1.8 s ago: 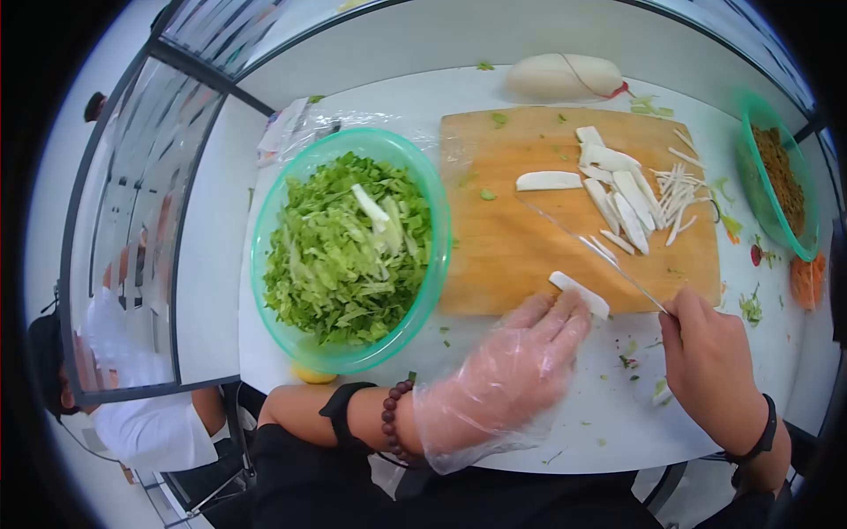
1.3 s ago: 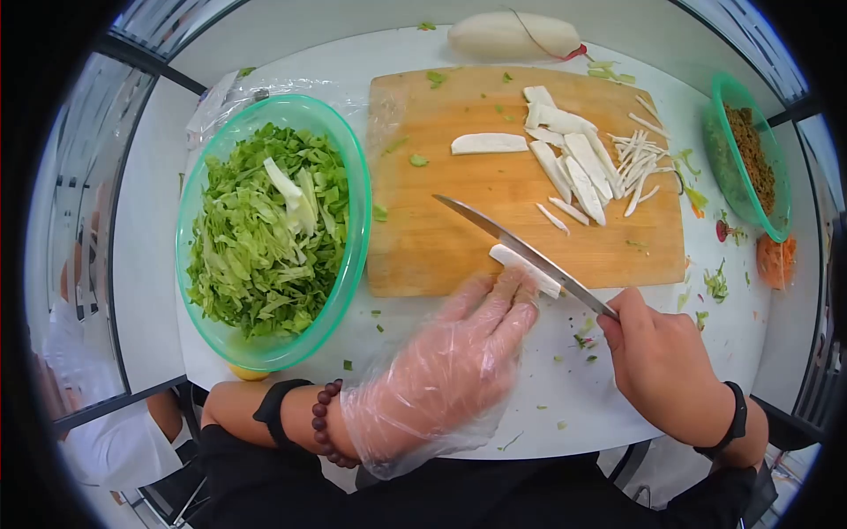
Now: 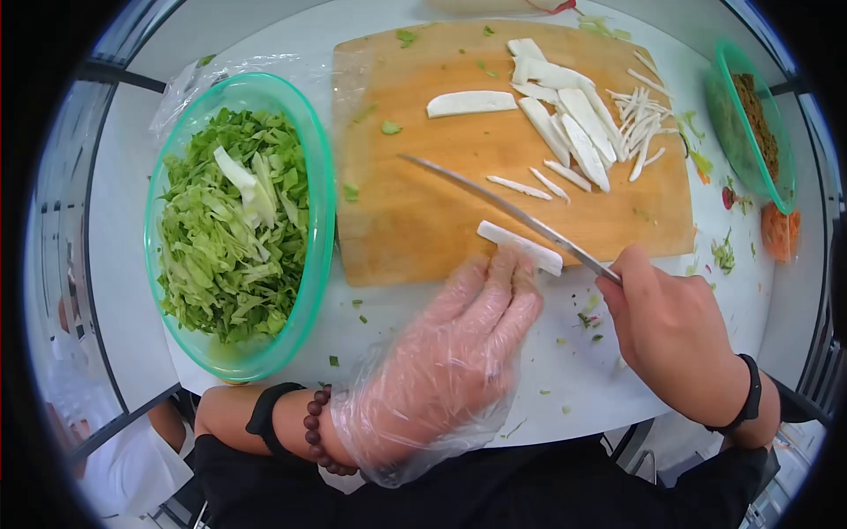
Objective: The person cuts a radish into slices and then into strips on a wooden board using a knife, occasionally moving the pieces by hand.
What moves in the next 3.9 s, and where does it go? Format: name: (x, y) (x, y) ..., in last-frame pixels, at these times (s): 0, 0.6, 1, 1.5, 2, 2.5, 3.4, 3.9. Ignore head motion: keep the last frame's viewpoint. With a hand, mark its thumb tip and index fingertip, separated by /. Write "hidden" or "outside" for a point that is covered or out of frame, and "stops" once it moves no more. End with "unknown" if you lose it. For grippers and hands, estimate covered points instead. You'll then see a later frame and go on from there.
large kitchen knife with green handle: (527, 220) (528, 242) (505, 227) (529, 235) (539, 241) (500, 221) (530, 235) (517, 240)
right hand: (598, 291)/(629, 290) (611, 307)/(628, 303) (597, 280)/(614, 275) (602, 304)/(629, 302) (609, 311)/(635, 310) (577, 280)/(609, 275) (594, 308)/(626, 302) (594, 306)/(619, 297)

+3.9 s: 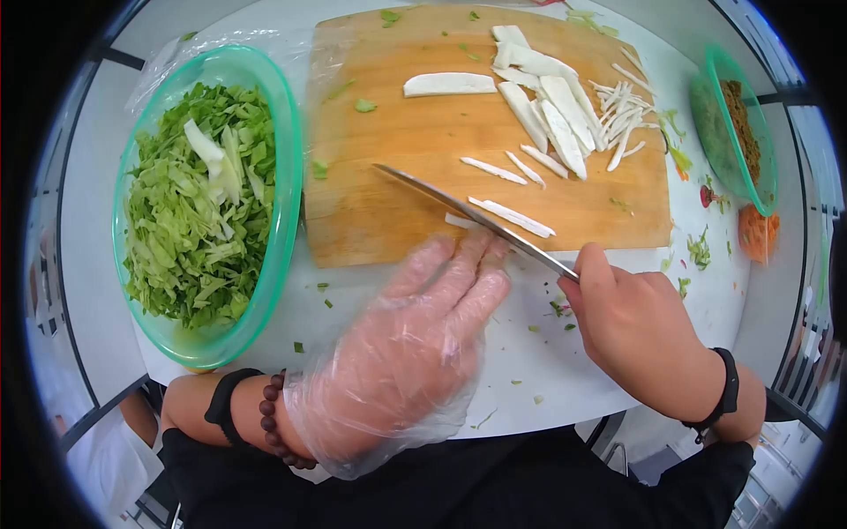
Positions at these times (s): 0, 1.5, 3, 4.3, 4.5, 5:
large kitchen knife with green handle: (490, 225) (649, 284) (636, 330) (662, 233) (644, 192) (537, 230)
long white radish slice: (449, 85) (449, 85) (449, 85) (522, 222) stops
bunch of thin radish strips: (511, 217) (497, 214) (607, 113) stops
left hand: (457, 335)/(478, 285) (503, 218)/(520, 181) (516, 65)/(503, 30) (493, 257)/(519, 188) (477, 308)/(510, 254) (505, 335)/(514, 302)
right hand: (568, 295)/(594, 286) (711, 293)/(730, 284) (696, 314)/(711, 312) (695, 279)/(709, 278) (684, 264)/(701, 265) (627, 256)/(644, 247)

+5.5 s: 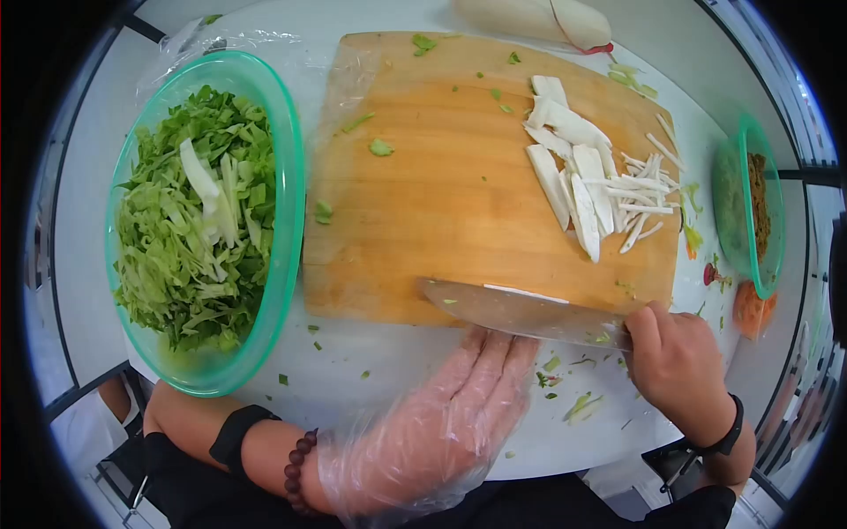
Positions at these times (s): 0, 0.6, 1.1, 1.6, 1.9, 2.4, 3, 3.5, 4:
large kitchen knife with green handle: (543, 317) (544, 317) (554, 325) (540, 319) (557, 296) (553, 314) (532, 287) (555, 297) (523, 299)
right hand: (625, 336)/(637, 339) (633, 352)/(643, 343) (644, 350)/(650, 349) (627, 340)/(636, 340) (627, 346)/(640, 336) (636, 353)/(640, 349) (606, 330)/(626, 329) (612, 351)/(636, 352) (600, 330)/(615, 330)

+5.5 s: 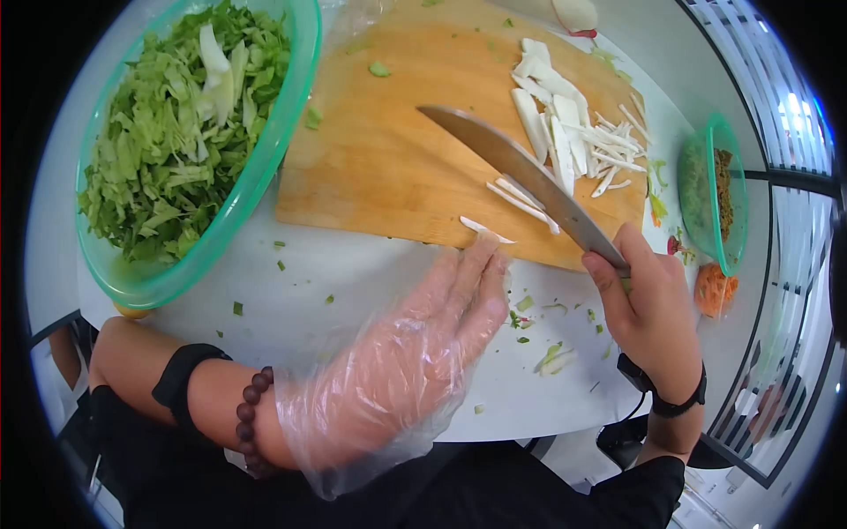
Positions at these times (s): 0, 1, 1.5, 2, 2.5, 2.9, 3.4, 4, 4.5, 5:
large kitchen knife with green handle: (540, 183) (606, 297) (624, 290) (701, 220) (721, 219) (713, 216) (694, 208) (679, 204) (655, 196) (584, 150)
bunch of thin radish strips: (524, 204) (592, 248) (558, 223) (532, 209) (684, 135) (673, 144) hidden hidden hidden hidden
left hand: (444, 347)/(477, 285) (601, 269)/(624, 236) (548, 224)/(561, 178) (514, 213)/(517, 195) (697, 146)/(685, 113) (584, 197)/(610, 181) (556, 179)/(542, 149) (493, 224)/(528, 158) (475, 297)/(525, 248) (460, 242)/(483, 215)
right hand: (586, 264)/(615, 268) (652, 311)/(672, 314) (678, 303)/(694, 307) (711, 281)/(734, 285) (724, 280)/(741, 290) (718, 277)/(738, 289) (708, 274)/(729, 282) (697, 270)/(715, 273) (669, 276)/(684, 281) (635, 230)/(656, 234)

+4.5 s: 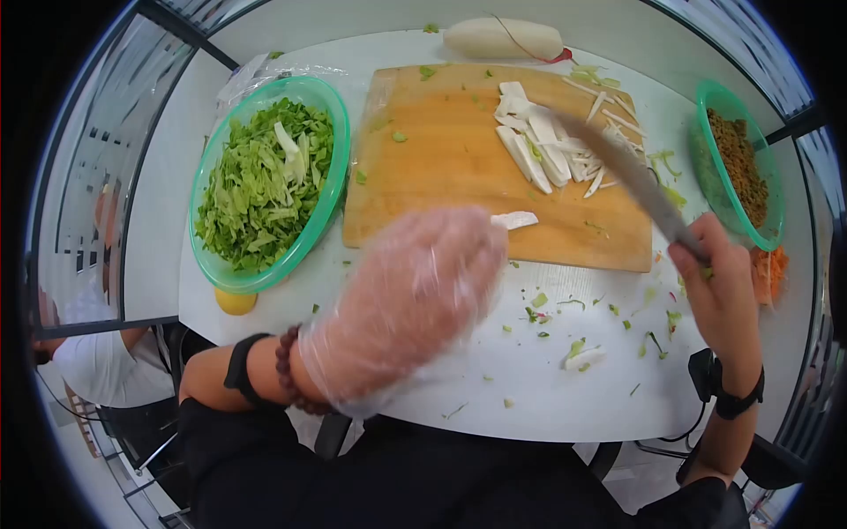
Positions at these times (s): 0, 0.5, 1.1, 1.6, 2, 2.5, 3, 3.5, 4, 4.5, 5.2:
large kitchen knife with green handle: (635, 179) (552, 158) (523, 232) (523, 230) (518, 237) (521, 250) (513, 243) (511, 206) (519, 227) (524, 230) (529, 228)
left hand: (472, 284)/(495, 238) (461, 246)/(475, 224) (481, 310)/(498, 275) (487, 302)/(501, 267) (483, 308)/(499, 274) (482, 318)/(497, 272) (483, 313)/(487, 282) (481, 317)/(492, 268) (477, 307)/(487, 268) (481, 298)/(492, 261) (485, 294)/(497, 262)
right hand: (671, 251)/(689, 253) (611, 211)/(634, 210) (588, 265)/(606, 249) (589, 262)/(602, 245) (592, 265)/(606, 246) (562, 286)/(603, 256) (556, 272)/(596, 246) (557, 242)/(594, 228) (567, 260)/(604, 248) (564, 261)/(601, 245) (576, 259)/(612, 254)

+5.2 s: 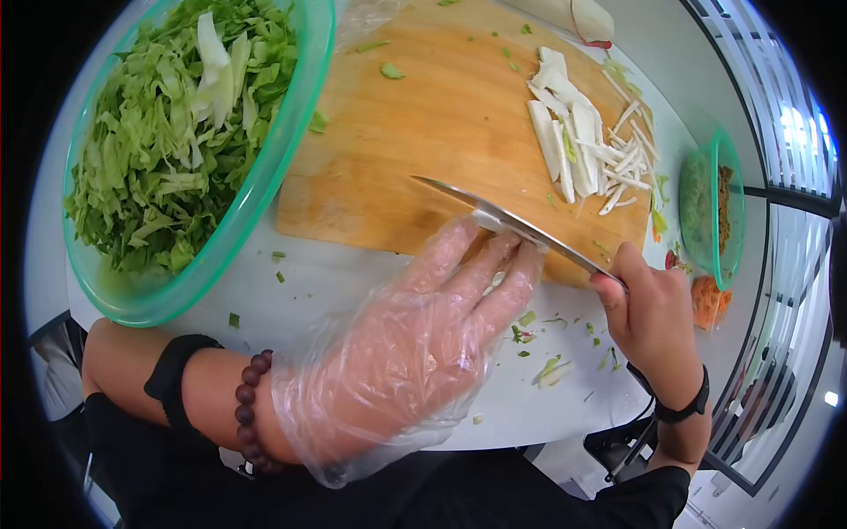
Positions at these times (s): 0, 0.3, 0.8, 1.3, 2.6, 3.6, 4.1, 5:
large kitchen knife with green handle: (527, 229) (527, 231) (499, 221) (522, 214) (515, 199) (521, 216) (655, 174) (724, 231)
short white radish slice: (511, 230) (511, 230) (511, 230) (509, 231) (507, 228) (506, 230) (522, 230) (554, 228)
left hand: (471, 310)/(495, 274) (471, 308)/(503, 267) (474, 320)/(504, 270) (469, 343)/(478, 317) (461, 325)/(458, 308) (459, 329)/(472, 292) (457, 309)/(480, 280) (552, 225)/(545, 210)
right hand: (580, 282)/(617, 284) (581, 278)/(618, 278) (556, 256)/(605, 254) (581, 267)/(622, 273) (568, 248)/(614, 259) (577, 261)/(619, 269) (664, 269)/(661, 292) (711, 290)/(680, 290)

